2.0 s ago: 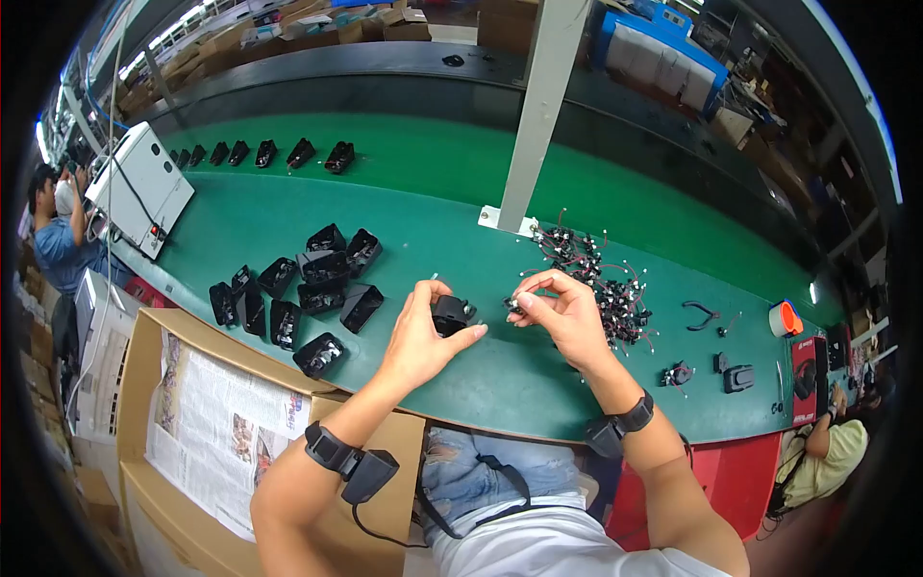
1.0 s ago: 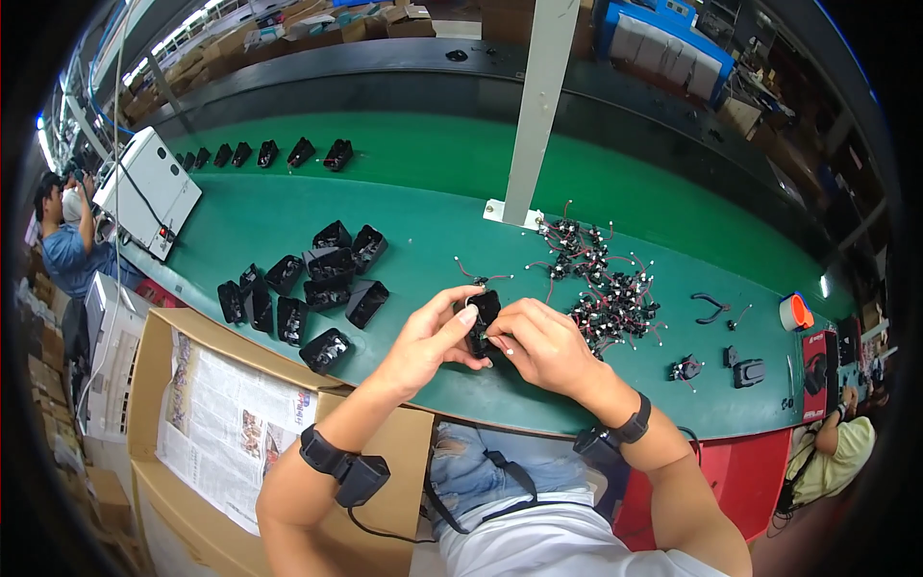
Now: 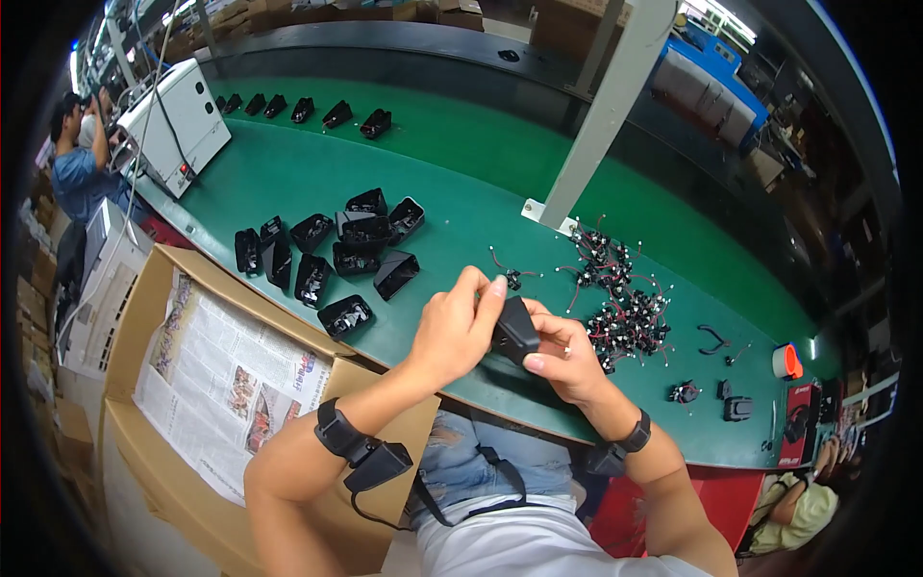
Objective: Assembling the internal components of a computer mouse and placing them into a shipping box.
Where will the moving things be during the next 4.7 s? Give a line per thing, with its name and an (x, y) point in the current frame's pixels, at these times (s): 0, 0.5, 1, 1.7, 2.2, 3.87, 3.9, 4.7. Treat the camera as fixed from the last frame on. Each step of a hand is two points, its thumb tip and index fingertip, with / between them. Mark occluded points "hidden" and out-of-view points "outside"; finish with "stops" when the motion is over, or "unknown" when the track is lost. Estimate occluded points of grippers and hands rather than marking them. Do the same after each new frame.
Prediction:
black mouse shell: (515, 330) (458, 162) (425, 137) (414, 128) stops
black mouse shell: (405, 219) (407, 217) (429, 236) (471, 280) (471, 290) (475, 316) (483, 319) (482, 324)
small wired switch board: hidden hidden hidden (523, 261) (538, 272) hidden hidden hidden
left hand: (500, 280)/(484, 302) (448, 241)/(423, 206) (455, 278)/(449, 235) (463, 293)/(473, 264) (460, 288)/(473, 262) (495, 353)/(493, 271) (500, 354)/(500, 274) (501, 348)/(504, 268)
right hand: (522, 362)/(509, 333) (467, 195)/(475, 175) (426, 158)/(434, 139) (515, 271)/(509, 256) (536, 277)/(526, 261) (492, 339)/(503, 335) (496, 341)/(505, 336) (486, 359)/(496, 313)

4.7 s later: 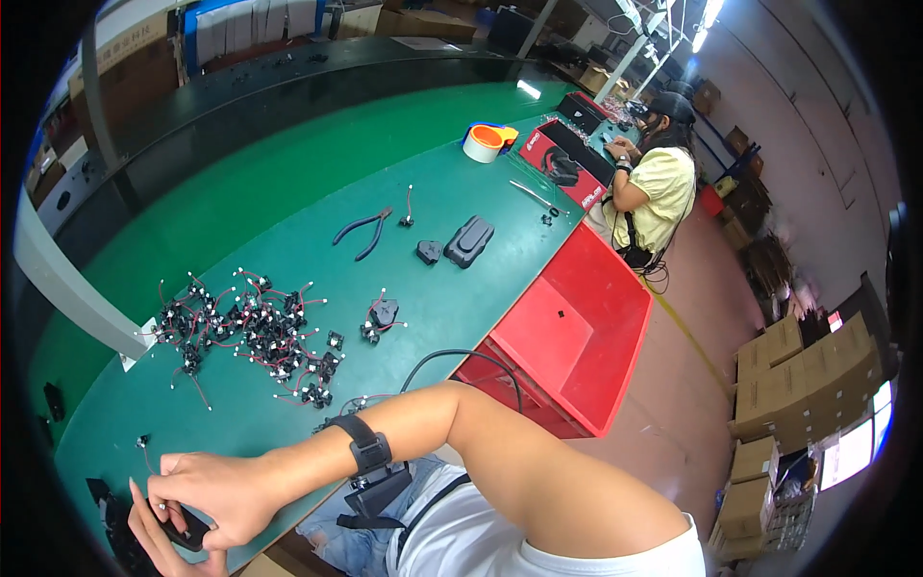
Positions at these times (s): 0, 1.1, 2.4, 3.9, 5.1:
black mouse shell: (182, 525) (178, 511) hidden (63, 374) (63, 374)
black mouse shell: hidden hidden hidden (198, 507) (194, 525)
small wired switch board: hidden hidden hidden (234, 447) (205, 478)
left hand: (208, 522)/(135, 484) (193, 514)/(129, 487) (188, 534)/(144, 498) (235, 503)/(188, 464) (223, 506)/(163, 466)
right hand: (215, 538)/(173, 513) (205, 534)/(160, 513) (62, 400)/(45, 384) (237, 419)/(237, 408) (212, 475)/(207, 467)

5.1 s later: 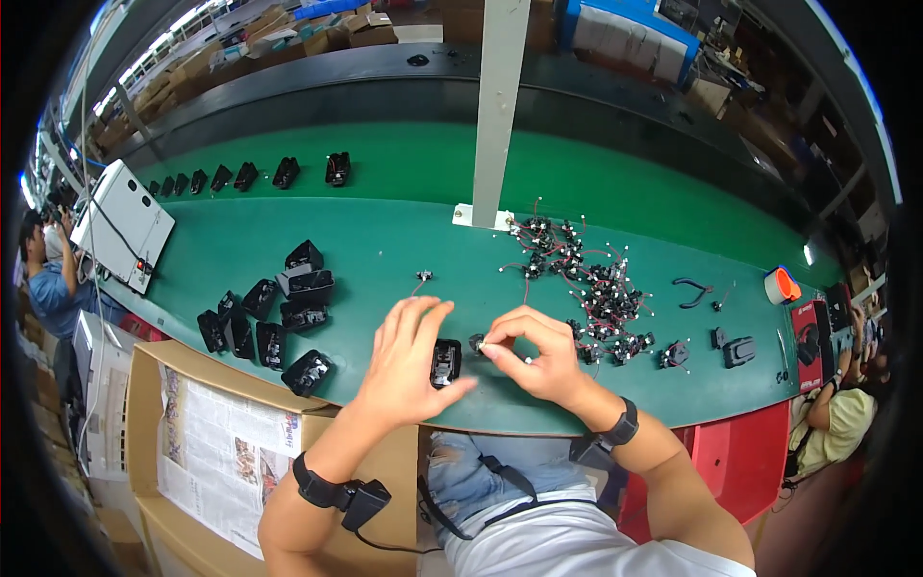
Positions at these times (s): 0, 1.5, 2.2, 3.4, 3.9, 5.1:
black mouse shell: (446, 364) (458, 357) (469, 365) (355, 174) stops
black mouse shell: (310, 284) (310, 284) (310, 284) (311, 286) (431, 325) (432, 347)
small wired switch board: (479, 343) (494, 372) hidden hidden hidden hidden
small wired switch board: (424, 276) (424, 276) (424, 276) (424, 278) (445, 320) (464, 360)
left hand: (452, 371)/(449, 305) (471, 384)/(463, 307) (496, 385)/(477, 321) (358, 307)/(332, 270) (434, 342)/(420, 317) (440, 381)/(445, 307)
right hand: (487, 347)/(491, 339) (492, 381)/(485, 369) (504, 376)/(489, 370) (444, 278)/(414, 262) (465, 315)/(465, 309) (475, 365)/(475, 355)

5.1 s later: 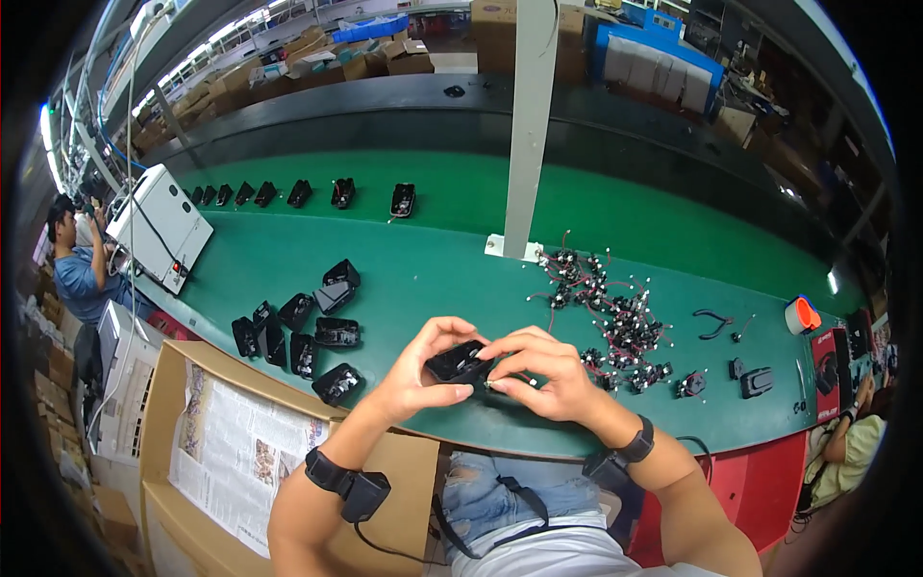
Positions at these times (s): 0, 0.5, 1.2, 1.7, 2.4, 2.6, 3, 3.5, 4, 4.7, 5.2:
black mouse shell: (459, 365) (474, 364) (467, 348) (499, 366) (494, 365) (478, 358) (458, 374) (429, 380) (436, 202) (419, 200) (419, 200)
black mouse shell: (337, 384) (337, 384) (337, 384) (337, 384) (337, 384) (337, 384) (337, 384) (337, 384) (347, 380) (419, 365) (455, 355)
small wired switch board: (487, 378) (483, 394) (504, 362) (511, 356) (503, 368) (485, 348) hidden hidden hidden hidden hidden
small wired switch board: hidden hidden hidden hidden hidden hidden hidden hidden hidden (559, 291) (527, 279)
left hand: (463, 399)/(472, 330) (460, 367)/(484, 336) (473, 376)/(457, 322) (496, 390)/(473, 363) (490, 388)/(471, 341) (461, 345)/(457, 316) (479, 339)/(466, 316) (484, 329)/(463, 318) (373, 397)/(354, 371) (413, 382)/(404, 342) (464, 370)/(448, 321)
right hand: (497, 385)/(497, 376) (498, 388)/(499, 379) (507, 363)/(507, 356) (509, 365)/(513, 358) (499, 368)/(499, 359) (492, 388)/(485, 357) (499, 408)/(494, 374) (491, 382)/(481, 367) (436, 219)/(441, 197) (572, 293)/(557, 276) (536, 298)/(526, 280)

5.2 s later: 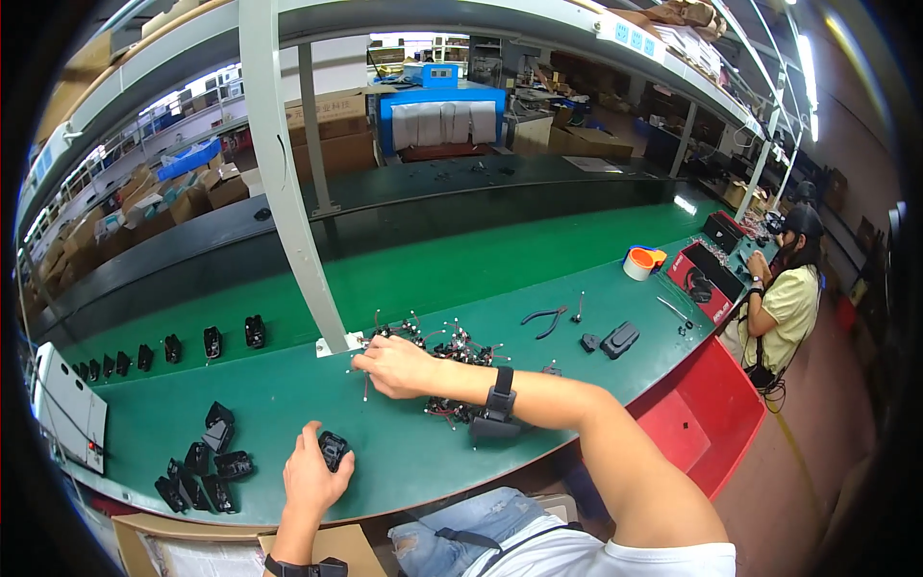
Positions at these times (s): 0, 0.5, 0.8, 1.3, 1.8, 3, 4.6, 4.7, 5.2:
black mouse shell: (332, 450) (339, 456) (343, 471) (344, 440) (343, 443) (341, 466) (267, 329) (260, 330) (244, 336)
black mouse shell: (216, 436) (216, 436) (216, 436) (216, 436) (216, 436) (216, 436) (228, 430) (228, 430) (296, 423)
small wired switch board: (359, 365) (359, 378) (365, 398) (364, 430) (362, 446) (371, 484) hidden hidden hidden
small wired switch board: hidden hidden hidden hidden hidden (378, 389) hidden hidden (395, 377)
left hand: (345, 459)/(312, 425) (334, 464)/(326, 432) (337, 456)/(342, 449) (380, 464)/(329, 408) (387, 465)/(342, 415) (340, 451)/(364, 469) (273, 433)/(241, 411) (268, 427)/(239, 405) (309, 433)/(296, 413)
right hand: (374, 376)/(358, 366) (364, 384)/(357, 376) (361, 383)/(360, 378) (372, 428)/(372, 421) (375, 446)/(369, 439) (382, 478)/(377, 472) (282, 341)/(280, 320) (276, 334)/(271, 312) (394, 392)/(380, 376)

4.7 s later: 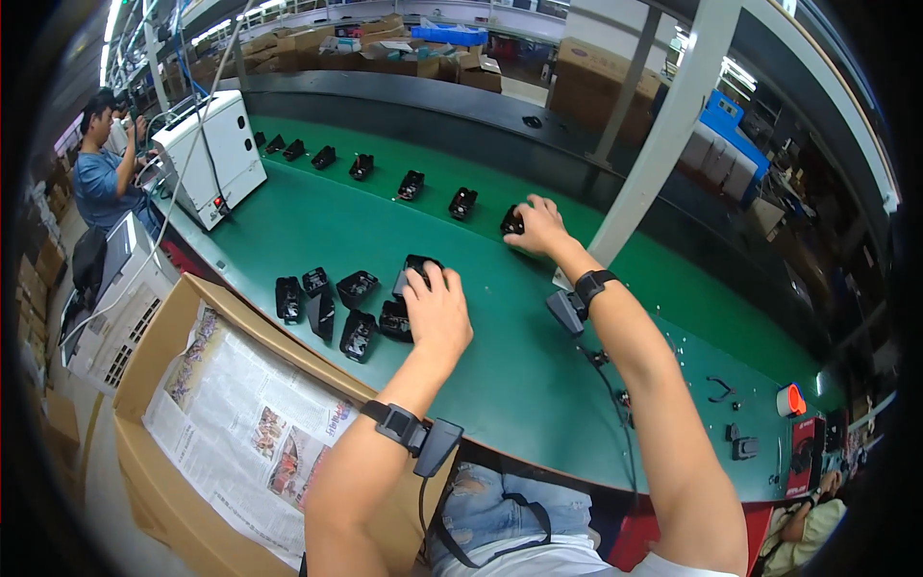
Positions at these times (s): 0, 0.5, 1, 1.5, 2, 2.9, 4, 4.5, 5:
black mouse shell: (412, 283) (493, 324) (547, 375) (524, 358) (541, 365) (561, 375) (563, 384) (567, 399) (523, 230)
black mouse shell: (395, 322) (426, 327) (411, 323) (411, 323) (411, 323) (411, 323) (411, 323) (411, 323) (404, 323)
small wired switch board: hidden (593, 345) (561, 356) (551, 373) (558, 377) (554, 396) (552, 403) hidden hidden
left hand: (451, 306)/(440, 269) (488, 338)/(492, 313) (550, 398)/(552, 362) (520, 375)/(519, 367) (534, 402)/(540, 335) (550, 398)/(562, 344) (552, 421)/(571, 350) (566, 428)/(580, 356) (462, 327)/(439, 284)
right hand: (510, 233)/(517, 212) (590, 358)/(588, 337) (567, 360)/(566, 350) (563, 374)/(560, 368) (573, 378)/(576, 370) (564, 396)/(569, 385) (558, 408)/(563, 399) (567, 424)/(555, 413) (515, 248)/(522, 235)

